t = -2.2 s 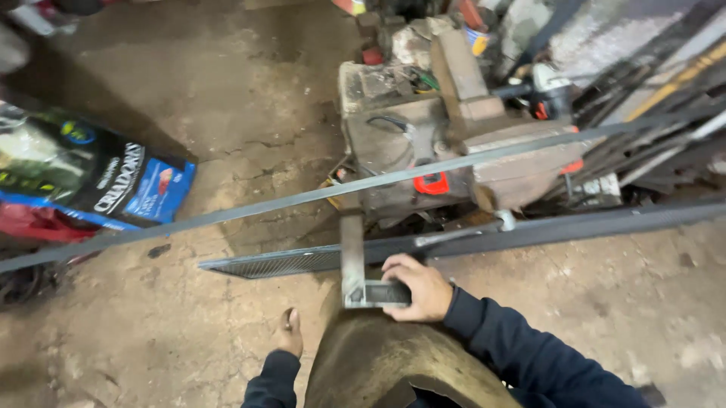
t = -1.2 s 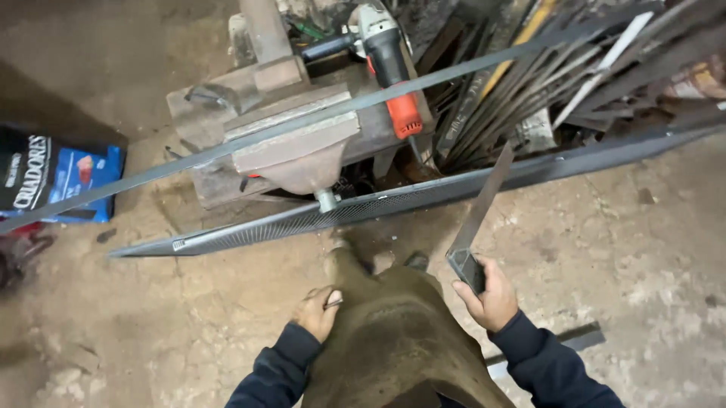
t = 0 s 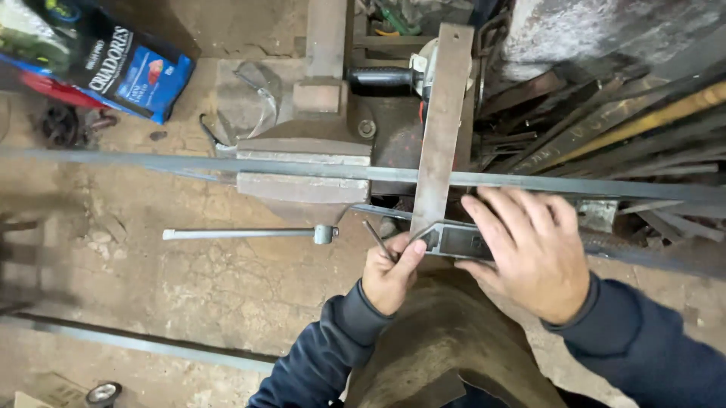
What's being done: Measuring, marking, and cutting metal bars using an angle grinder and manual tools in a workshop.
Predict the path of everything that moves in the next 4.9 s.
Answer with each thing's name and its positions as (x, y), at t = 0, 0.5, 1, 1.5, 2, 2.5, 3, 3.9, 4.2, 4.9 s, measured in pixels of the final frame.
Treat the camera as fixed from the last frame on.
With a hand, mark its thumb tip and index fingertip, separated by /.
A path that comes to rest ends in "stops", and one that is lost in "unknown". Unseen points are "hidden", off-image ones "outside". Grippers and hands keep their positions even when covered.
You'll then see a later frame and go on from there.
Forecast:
metal try square: (438, 164) (433, 118) (422, 110) (416, 112) (417, 114) (413, 115) (412, 115) (411, 112) (407, 113) (115, 349)
thin metal scriber: (381, 244) (373, 215) (275, 264) (271, 228) (295, 215) (309, 205) (327, 197) (328, 230) (335, 263) outside
left hand: (420, 246)/(433, 244) (407, 216)/(422, 222) (273, 242)/(317, 252) (199, 242)/(282, 227) (226, 234)/(305, 214) (244, 226)/(321, 205) (268, 220)/(341, 197) (327, 201)/(357, 231) (346, 243)/(359, 251) (147, 387)/(158, 384)
right hand: (461, 264)/(469, 201) (443, 227)/(420, 160) (439, 221)/(403, 162) (434, 218)/(398, 165) (435, 221)/(398, 166) (431, 221)/(397, 166) (432, 219)/(397, 165) (431, 215)/(397, 163) (428, 221)/(394, 170) (342, 329)/(353, 322)

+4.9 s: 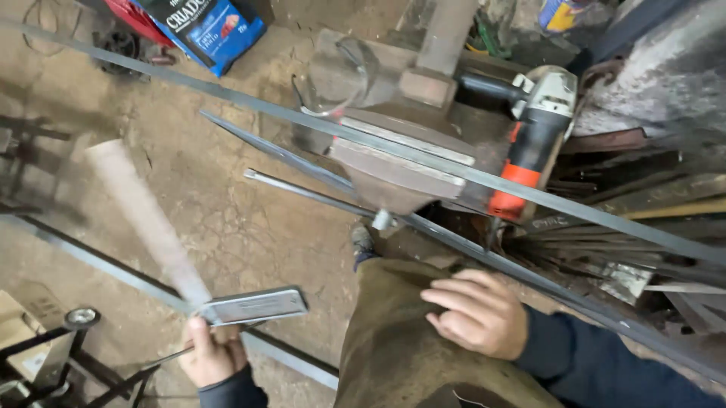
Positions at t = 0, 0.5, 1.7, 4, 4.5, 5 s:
metal try square: (181, 272) (243, 170) (291, 100) (316, 89) stops
thin metal scriber: (181, 351) (226, 211) (252, 142) (334, 102) stops
clear safety glasses: (340, 82) (340, 82) (335, 208) hidden hidden hidden
left hand: (200, 316)/(211, 317) (218, 193)/(225, 197) (249, 116)/(255, 125) unknown
right hand: (427, 319)/(443, 316) (347, 267)/(353, 247) (309, 240)/(318, 229) unknown

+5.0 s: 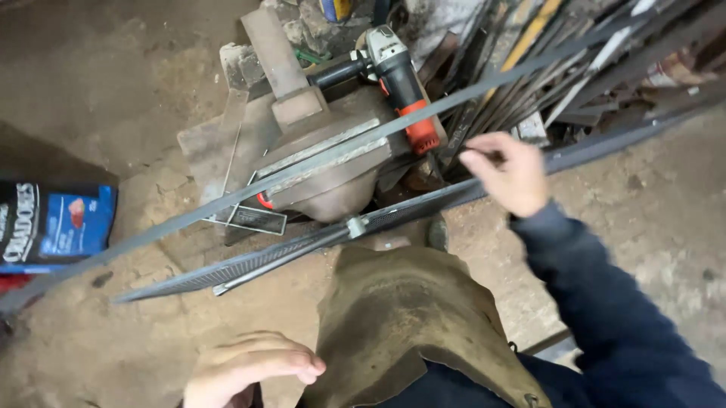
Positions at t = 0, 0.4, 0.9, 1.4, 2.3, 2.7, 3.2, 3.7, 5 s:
black and orange angle grinder: (400, 85) (413, 77) (501, 169) (444, 247) (521, 206) (507, 196) (488, 169) (487, 158) (487, 151)
left hand: (285, 403)/(317, 359) (466, 406)/(474, 351) (467, 298)/(451, 272) (476, 282)/(466, 271) (524, 265)/(498, 255) (525, 223)/(482, 214) (507, 205)/(451, 191) (509, 199)/(456, 187) (510, 194)/(451, 179)
right hand: (475, 163)/(481, 148) (402, 111)/(412, 77) (485, 199)/(487, 168) (550, 353)/(538, 298) (601, 304)/(588, 263) (626, 189)/(588, 160) (541, 107)/(562, 91) stops

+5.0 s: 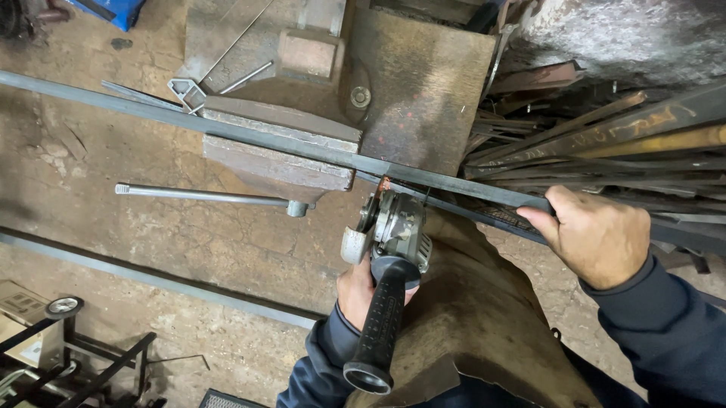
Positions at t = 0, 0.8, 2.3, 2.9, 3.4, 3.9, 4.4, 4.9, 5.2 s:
black and orange angle grinder: (392, 243) (396, 243) (406, 236) (408, 232) stops
left hand: (415, 281)/(374, 226) (417, 280)/(381, 238) (426, 273)/(399, 234) (430, 273)/(403, 234) (426, 274)/(403, 240) (422, 273)/(393, 239) (428, 271)/(405, 239) (430, 271)/(407, 240) (427, 273)/(398, 239)
right hand: (519, 217)/(559, 214) (523, 216)/(562, 213) (530, 217)/(558, 206) (532, 217)/(563, 210) (532, 217)/(562, 205) (530, 214)/(560, 203) (533, 219)/(559, 205) stops

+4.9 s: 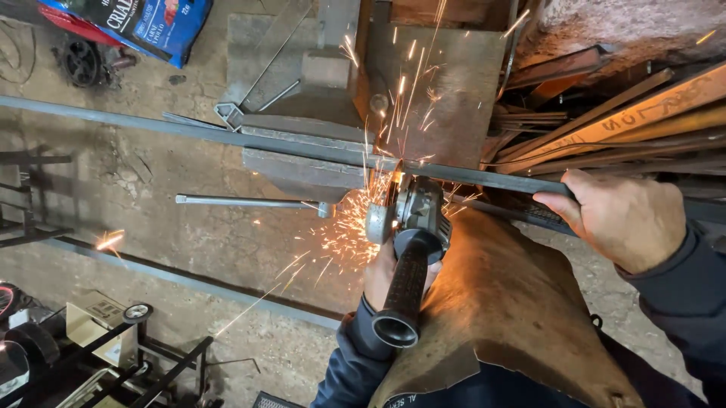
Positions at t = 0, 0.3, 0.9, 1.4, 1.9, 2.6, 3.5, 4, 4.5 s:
black and orange angle grinder: (416, 223) (415, 223) (418, 221) (408, 220) (410, 277) (423, 327) (339, 341) (318, 340) (324, 313)
short flat steel bar piece: hidden hidden hidden (562, 189) (573, 206) (602, 242) (499, 294) (471, 315) (489, 203)
left hand: (439, 262)/(415, 233) (436, 264)/(407, 233) (440, 262)/(412, 228) (432, 259)/(413, 228) (412, 306)/(399, 256) (422, 368)/(414, 329) (324, 379)/(326, 354) (299, 370)/(303, 349) (313, 344)/(319, 327)
right hand: (541, 204)/(569, 185) (541, 205)/(569, 188) (543, 206)/(573, 191) (542, 199)/(578, 195) (562, 212)/(604, 208) (584, 245)/(618, 239) (494, 293)/(528, 296) (467, 318)/(499, 320) (485, 216)/(493, 217)

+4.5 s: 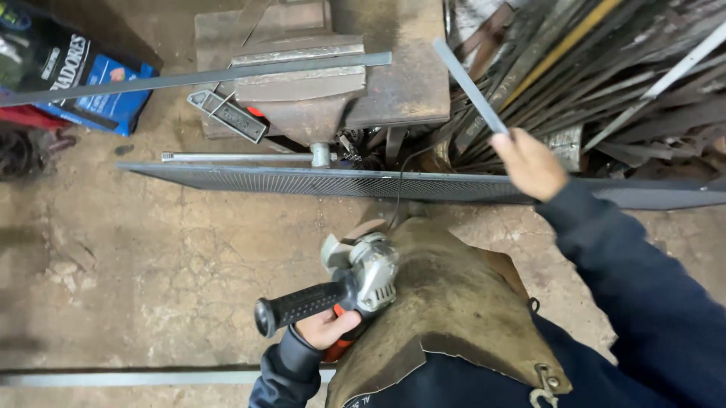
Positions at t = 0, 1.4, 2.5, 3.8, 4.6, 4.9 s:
black and orange angle grinder: (361, 283) (474, 136) (462, 143) (457, 122) (473, 126) (518, 104)
short flat steel bar piece: (497, 127) (441, 16) stops
left hand: (357, 319)/(358, 302) (513, 182)/(518, 123) (530, 176)/(519, 130) (506, 153)/(491, 116) (502, 172)/(487, 124) (482, 186)/(460, 162)
right hand: (497, 138)/(501, 145) (461, 207)/(446, 174) (481, 185)/(469, 185) (443, 190)/(444, 169) (457, 192)/(459, 170) (525, 153)/(537, 92)

